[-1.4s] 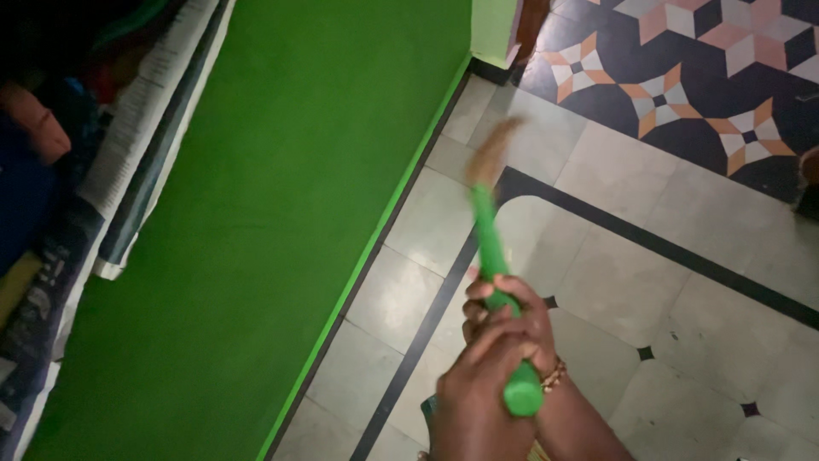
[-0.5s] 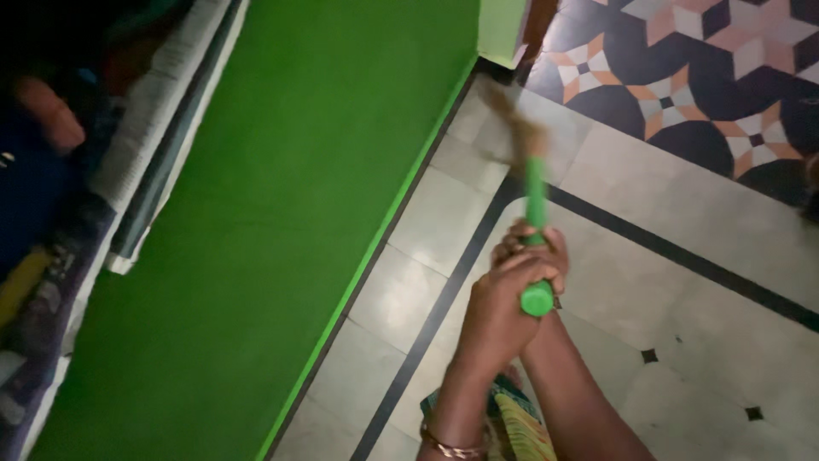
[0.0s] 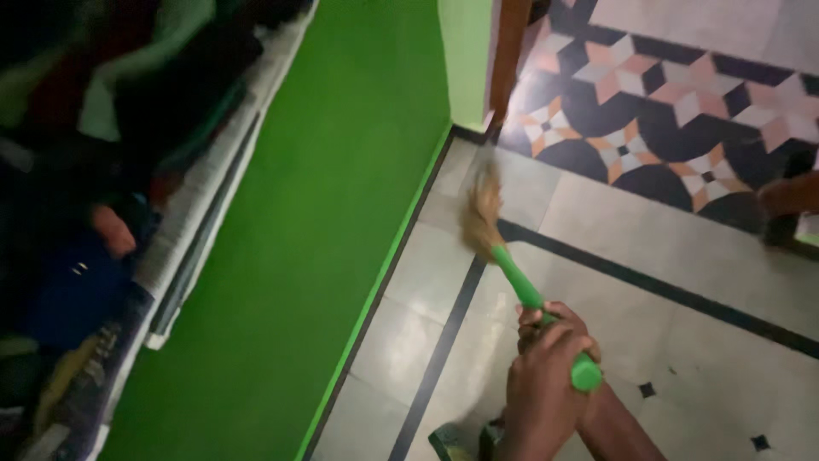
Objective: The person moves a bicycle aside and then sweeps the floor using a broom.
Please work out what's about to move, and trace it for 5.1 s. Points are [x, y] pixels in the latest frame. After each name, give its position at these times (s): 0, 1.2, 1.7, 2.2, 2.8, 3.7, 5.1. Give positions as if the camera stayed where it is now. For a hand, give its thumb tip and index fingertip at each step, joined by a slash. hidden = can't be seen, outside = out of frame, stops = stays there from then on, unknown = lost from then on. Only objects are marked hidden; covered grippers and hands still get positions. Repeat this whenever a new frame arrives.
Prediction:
grass broom with green handle: [499, 254] [479, 94] [476, 53] outside stops
left hand: [586, 373]/[587, 353] [500, 29]/[507, 10] outside outside unknown
right hand: [552, 303]/[533, 307] [478, 91]/[466, 96] outside outside unknown

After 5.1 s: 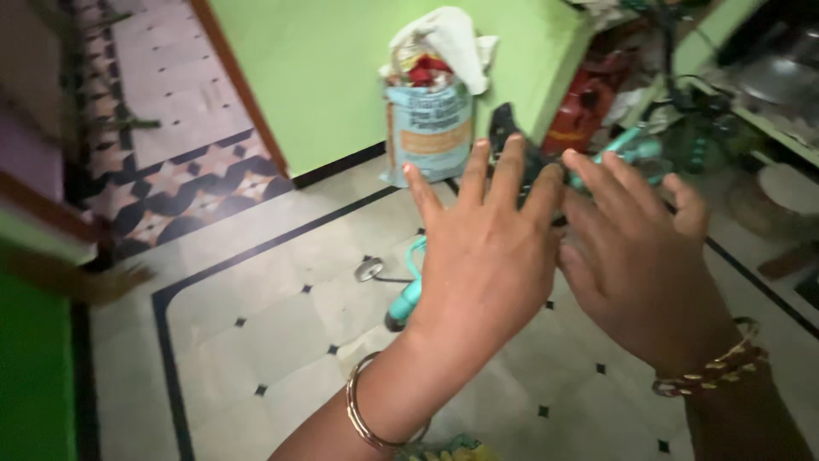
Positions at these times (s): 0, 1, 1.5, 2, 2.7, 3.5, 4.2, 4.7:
turquoise children's bicycle: [525, 224] [525, 224] [538, 225] [525, 224] [478, 251] [427, 303] [425, 298] [407, 280]
left hand: [536, 231]/[548, 166] [541, 134]/[520, 110] [499, 128]/[475, 136] [496, 132]/[478, 138] [389, 194]/[371, 195] [271, 288]/[249, 289] [264, 307]/[238, 311] [251, 326]/[230, 340]
right hand: [567, 249]/[566, 189] [675, 143]/[686, 123] [699, 142]/[730, 127] [716, 147]/[739, 132] [688, 166]/[699, 141] [646, 128]/[638, 113] [611, 92]/[596, 76] [553, 61]/[544, 57]

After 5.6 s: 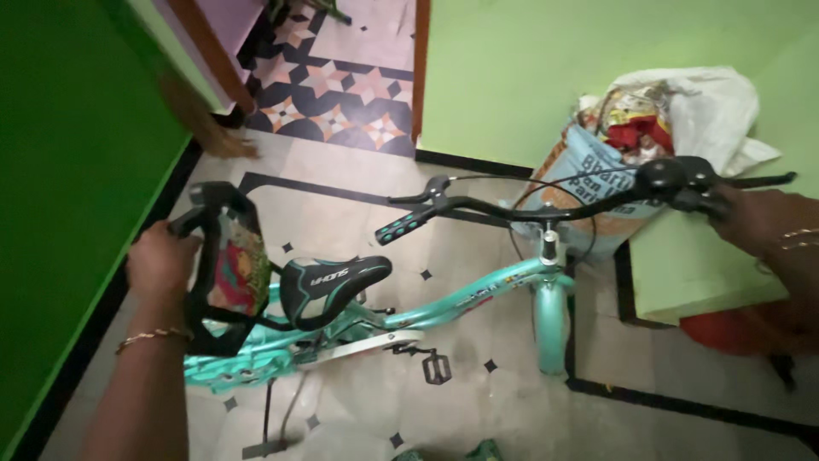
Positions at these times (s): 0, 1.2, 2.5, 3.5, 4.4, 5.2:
turquoise children's bicycle: [403, 318] [371, 307] [294, 322] [246, 324] [190, 245] [196, 224]
left hand: [197, 240]/[174, 232] [187, 218]/[174, 226] [57, 298]/[48, 309] outside outside outside
right hand: [711, 222]/[712, 200] [661, 348]/[686, 334] [515, 423]/[553, 419] [520, 225]/[530, 193] [364, 104]/[386, 83] [289, 157]/[292, 121]

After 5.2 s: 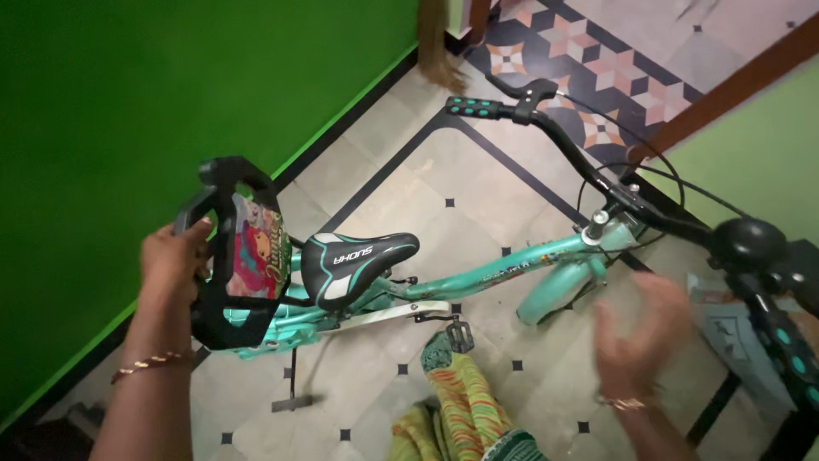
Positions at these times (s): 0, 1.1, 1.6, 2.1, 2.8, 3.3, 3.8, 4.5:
turquoise children's bicycle: [435, 288] [394, 293] [337, 288] [342, 293] [352, 289] [326, 261] [299, 244] [296, 246]
left hand: [208, 221]/[202, 233] [122, 393]/[127, 392] [11, 324]/[8, 337] [163, 281]/[143, 269] [273, 280]/[267, 267] [235, 258]/[230, 243] [231, 257]/[216, 242] [221, 234]/[213, 229]
right hand: [602, 298]/[644, 272] [546, 202]/[546, 208] [438, 153]/[443, 164] [425, 161]/[428, 178] [435, 161]/[434, 172] [391, 110]/[387, 123] [356, 94]/[352, 107] [318, 94]/[325, 108]

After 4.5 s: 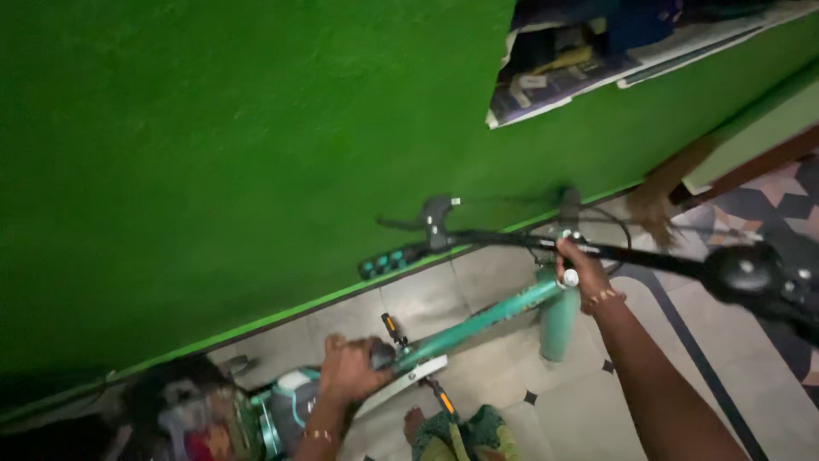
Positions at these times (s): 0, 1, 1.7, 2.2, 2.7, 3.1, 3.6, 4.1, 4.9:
grass broom with green handle: [704, 145] [704, 145] [704, 145] [704, 145] [704, 145] [704, 145] [704, 145] [704, 145] [816, 100]
turquoise children's bicycle: [429, 348] [419, 392] outside [445, 432] [481, 355] stops
left hand: [392, 368]/[382, 348] [145, 442]/[158, 430] outside outside outside/[332, 419] outside outside outside outside
right hand: [559, 240]/[557, 257] [438, 370]/[429, 371] outside/[234, 460] outside/[228, 427] [402, 437]/[388, 401] outside outside outside outside

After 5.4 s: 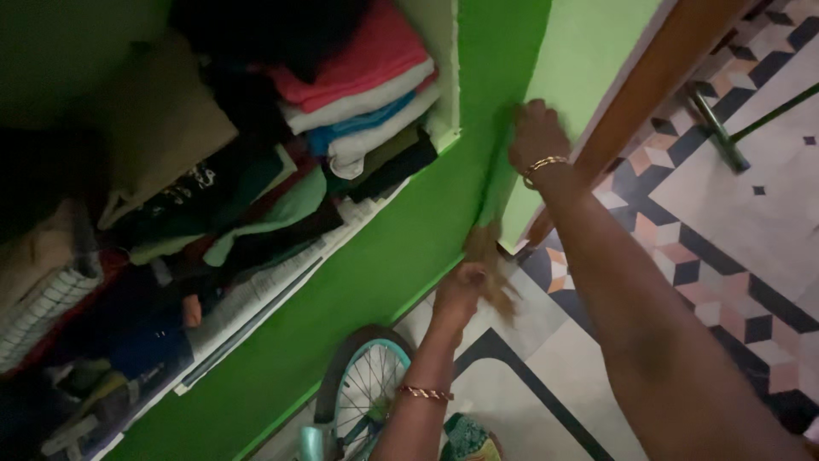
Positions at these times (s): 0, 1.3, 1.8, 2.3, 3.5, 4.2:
grass broom with green handle: [486, 225] outside outside outside outside outside
left hand: [484, 280]/[487, 275] outside outside outside outside outside
right hand: [519, 146]/[520, 111] outside outside outside outside outside

